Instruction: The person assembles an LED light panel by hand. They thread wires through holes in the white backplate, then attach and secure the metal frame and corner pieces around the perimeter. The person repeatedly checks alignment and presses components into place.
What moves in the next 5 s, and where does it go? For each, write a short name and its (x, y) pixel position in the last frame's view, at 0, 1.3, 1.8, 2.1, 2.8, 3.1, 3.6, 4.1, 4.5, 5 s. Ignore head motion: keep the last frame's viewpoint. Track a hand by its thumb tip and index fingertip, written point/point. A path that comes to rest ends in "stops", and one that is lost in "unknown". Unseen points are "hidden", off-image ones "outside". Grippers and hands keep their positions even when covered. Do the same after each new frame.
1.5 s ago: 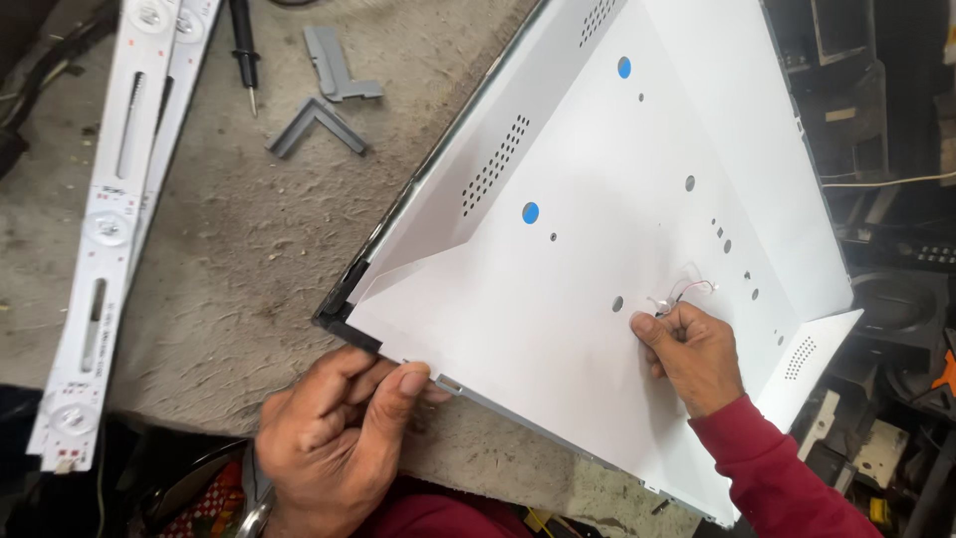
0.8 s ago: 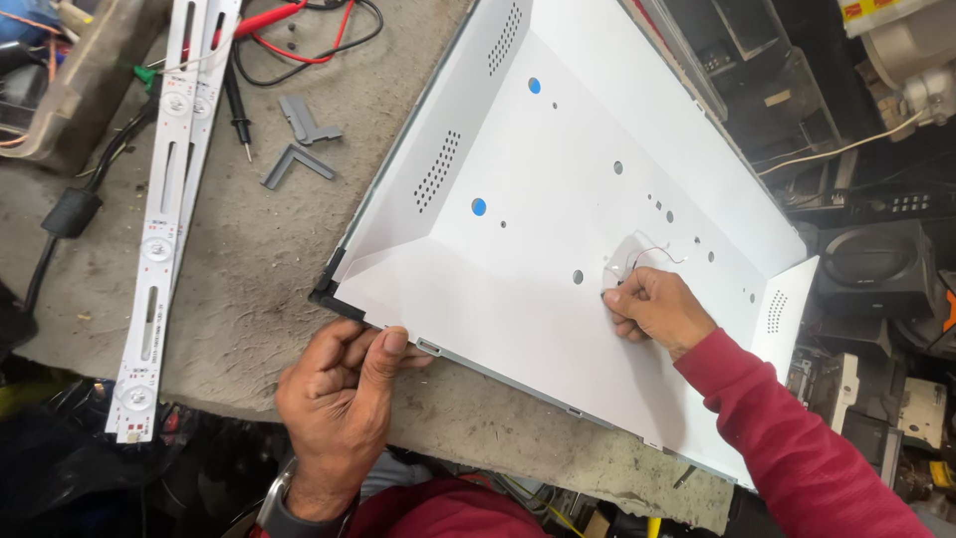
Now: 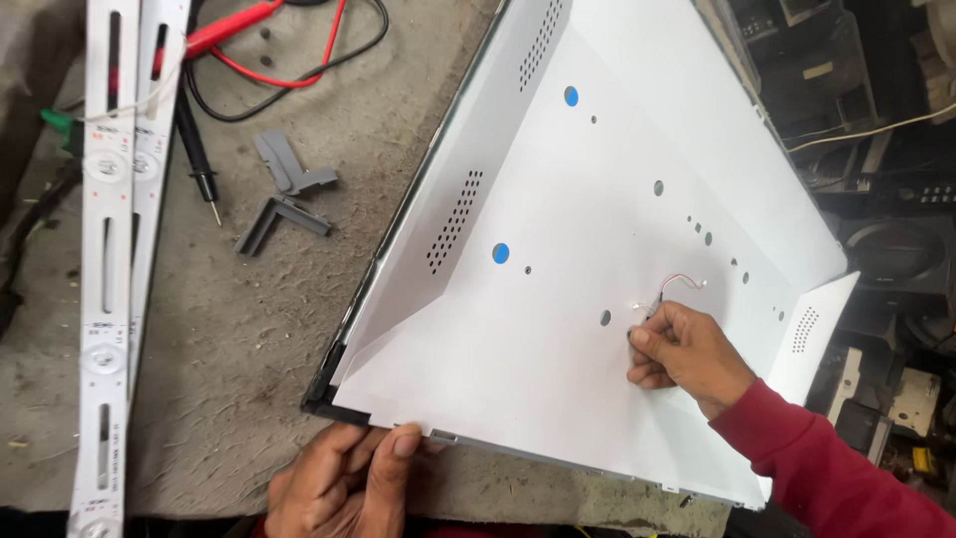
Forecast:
white reflector sheet: (657, 247) (669, 309) (724, 347) (689, 327) (663, 304) (675, 312) (730, 352) (716, 342) stops
red and black connector wire: (666, 284) (693, 314) stops
right hand: (634, 331)/(641, 344) outside outside/(745, 524) (711, 527)/(736, 511) (688, 519)/(718, 509) (703, 526)/(730, 513) outside/(715, 512) (659, 512)/(668, 499) (670, 522)/(678, 514) (676, 529)/(677, 520)

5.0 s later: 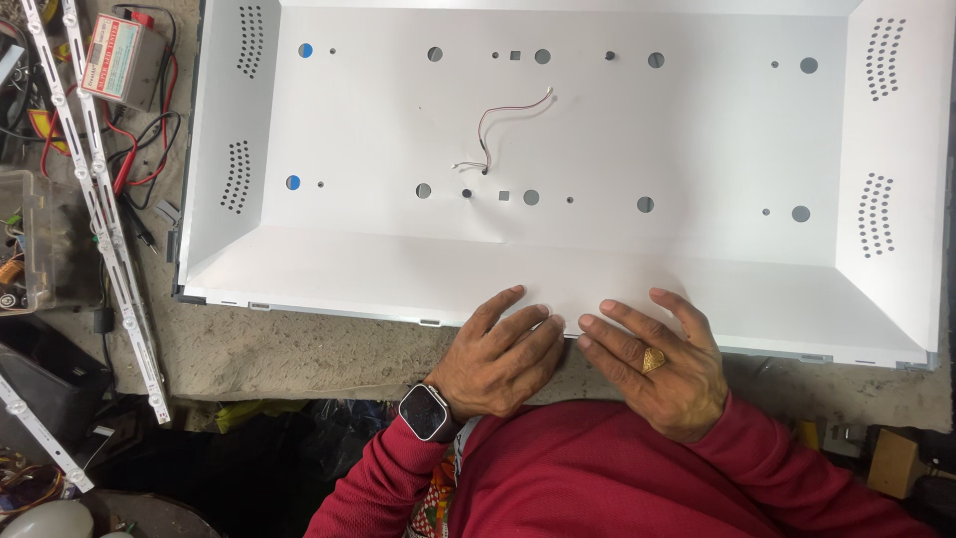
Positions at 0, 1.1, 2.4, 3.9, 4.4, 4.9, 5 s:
white reflector sheet: (505, 130) (553, 132) (594, 131) (452, 112) (389, 110) (309, 131) (333, 136)
left hand: (558, 355)/(560, 341) (541, 357)/(553, 338) (534, 348)/(546, 338) (263, 240)/(210, 218) (188, 243)/(160, 224) (252, 304)/(247, 281) (251, 304)/(261, 286)
right hand: (603, 356)/(586, 342) (811, 387)/(839, 361) (851, 362)/(861, 367) unknown

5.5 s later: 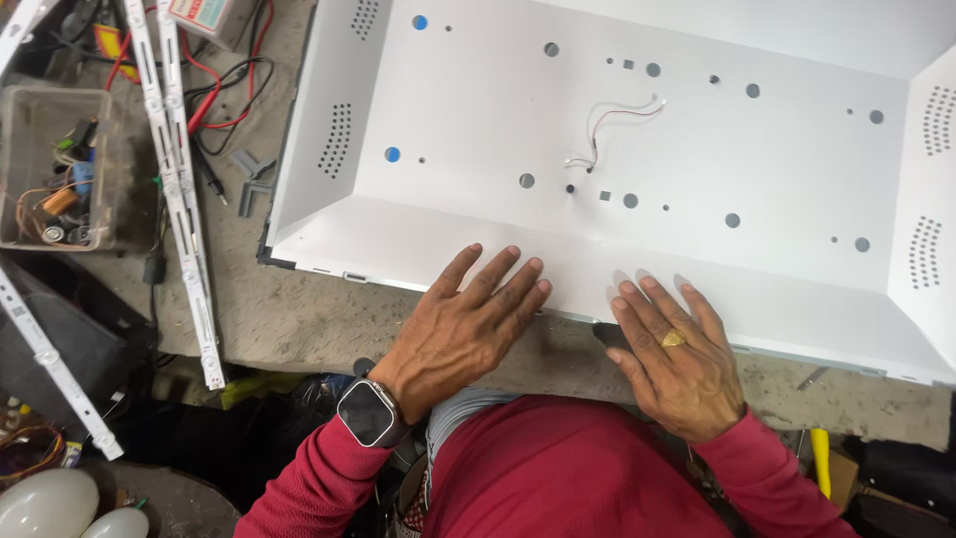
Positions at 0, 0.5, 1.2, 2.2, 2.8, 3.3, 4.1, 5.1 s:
white reflector sheet: (612, 131) (641, 120) (609, 108) (567, 75) (624, 106) (620, 109) (592, 76) (613, 116)
small black cap: (569, 188) (569, 188) (572, 167) (292, 42) stops
small black cap: (714, 79) (714, 79) (714, 79) (714, 79) (714, 79) (714, 68) outside hidden
left hand: (509, 324)/(538, 281) (463, 320)/(442, 247) (543, 326)/(544, 206) (364, 185)/(306, 138) (354, 135)/(294, 136) (349, 131)/(302, 127) (345, 102)/(305, 99) (314, 122)/(253, 68)
right hand: (616, 351)/(620, 303) (787, 360)/(825, 329) (582, 185)/(591, 180) (341, 18)/outside (749, 192)/(804, 133) (725, 74)/(721, 59) outside (650, 179)/(679, 120)

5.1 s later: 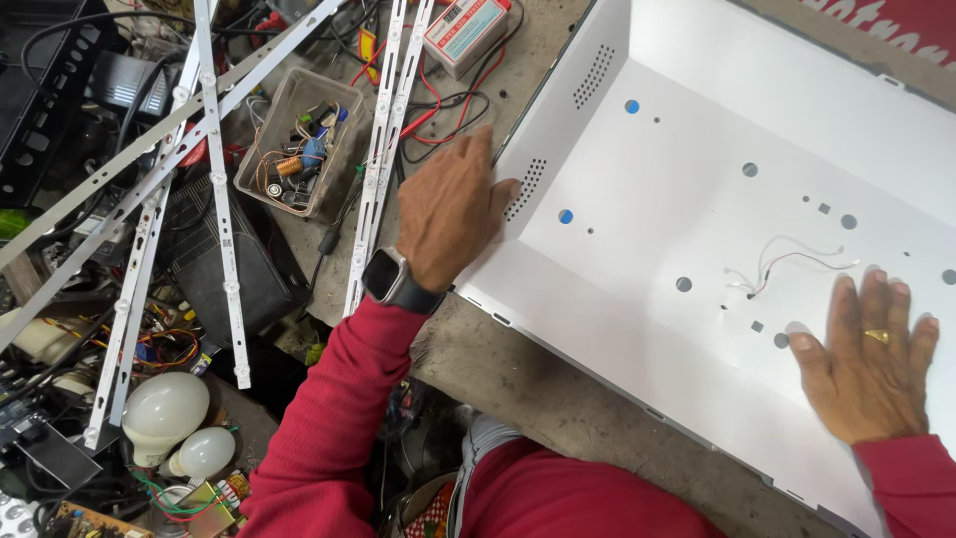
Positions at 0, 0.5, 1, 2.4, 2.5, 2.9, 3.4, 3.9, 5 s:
white reflector sheet: (787, 265) (787, 254) (789, 288) (783, 264) stops
left hand: (513, 188)/(483, 129) (403, 282)/(384, 257) (457, 332)/(483, 314) (538, 372)/(531, 331) (528, 364)/(539, 307) (529, 322)/(539, 311) (531, 323)/(538, 317) (531, 323)/(537, 315) (529, 316)/(535, 305)
right hand: (801, 336)/(853, 288) (796, 332)/(846, 280) (747, 454)/(766, 384) (579, 332)/(568, 309) (578, 328)/(564, 308) (570, 322)/(560, 308) (578, 330)/(566, 324) (569, 319)/(560, 317) (562, 317)/(570, 303)

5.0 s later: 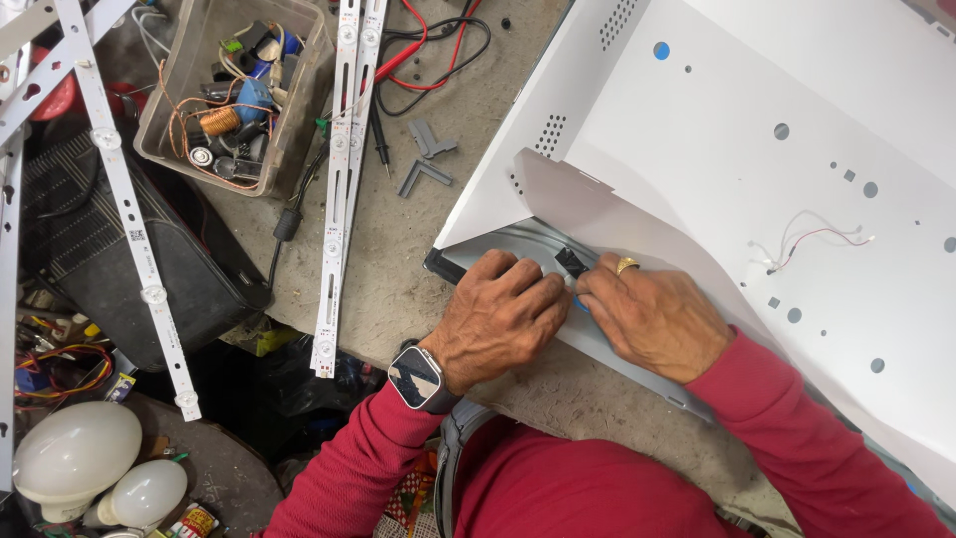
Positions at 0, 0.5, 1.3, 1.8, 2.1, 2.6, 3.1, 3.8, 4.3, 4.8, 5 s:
white reflector sheet: (810, 239) (810, 239) (810, 239) (810, 239) (810, 239) (810, 239) (810, 246) (811, 253) (834, 266) stops
blue tape liner strip: (580, 303) (577, 301) (587, 308) (604, 317) (607, 321) (612, 329) (726, 455) hidden hidden hidden hidden
blue tape liner strip: (875, 473) (875, 473) (875, 473) (875, 473) (875, 473) (875, 473) (875, 473) (875, 473) (864, 471) (854, 468) (856, 471)
left hand: (556, 307)/(563, 295) (552, 302)/(562, 284) (540, 352)/(574, 279) (584, 312)/(580, 309) (585, 304)/(575, 294) (574, 280)/(583, 279) (620, 333)/(619, 298) (739, 409)/(743, 367) (798, 513)/(789, 386) (740, 451)/(755, 373) (736, 452)/(750, 374)
right hand: (587, 303)/(595, 288) (591, 298)/(600, 291) (610, 313)/(608, 307) (614, 307)/(616, 310) (604, 320)/(607, 302) (615, 338)/(615, 341) (780, 524)/(780, 524) outside (806, 514)/(830, 467) (810, 500)/(828, 454) (814, 498)/(829, 456)

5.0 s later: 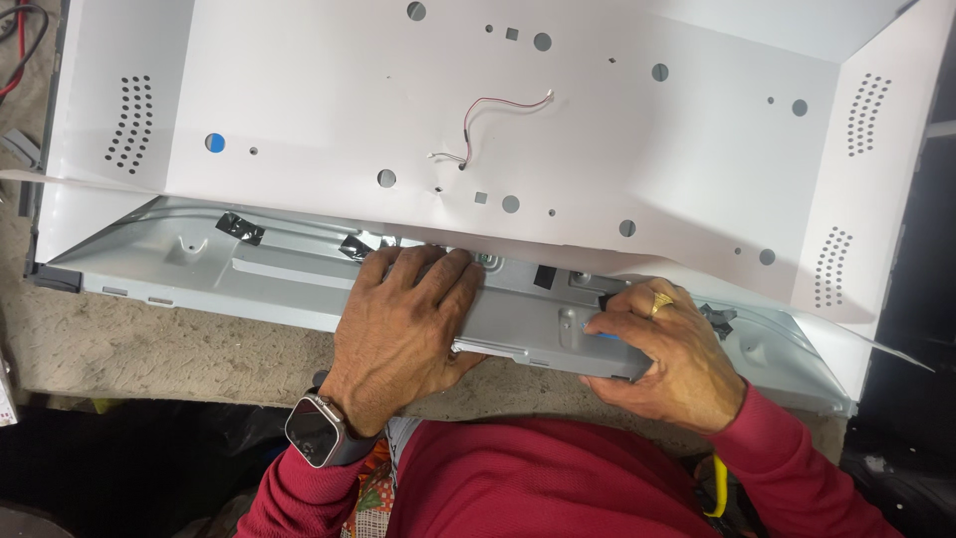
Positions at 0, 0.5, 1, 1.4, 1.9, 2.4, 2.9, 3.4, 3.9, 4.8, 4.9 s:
blue tape liner strip: (609, 338) (608, 336) (609, 336) (587, 331) (584, 331) (582, 332) (654, 346) outside hidden hidden hidden
left hand: (487, 358)/(470, 270) (485, 364)/(468, 270) (483, 365)/(468, 271) (480, 361)/(465, 274) (480, 361)/(465, 273) (480, 360)/(466, 275) (483, 355)/(462, 276) (474, 357)/(454, 278) (478, 382)/(444, 276) (464, 377)/(446, 286) (470, 381)/(438, 290)
right hand: (594, 381)/(593, 331) (590, 386)/(590, 335) (590, 392)/(597, 334) (603, 336)/(597, 319) (601, 322)/(608, 323) (608, 336)/(619, 331) (693, 339)/(703, 341) outside outside (808, 410)/(834, 403) (810, 405)/(822, 402)

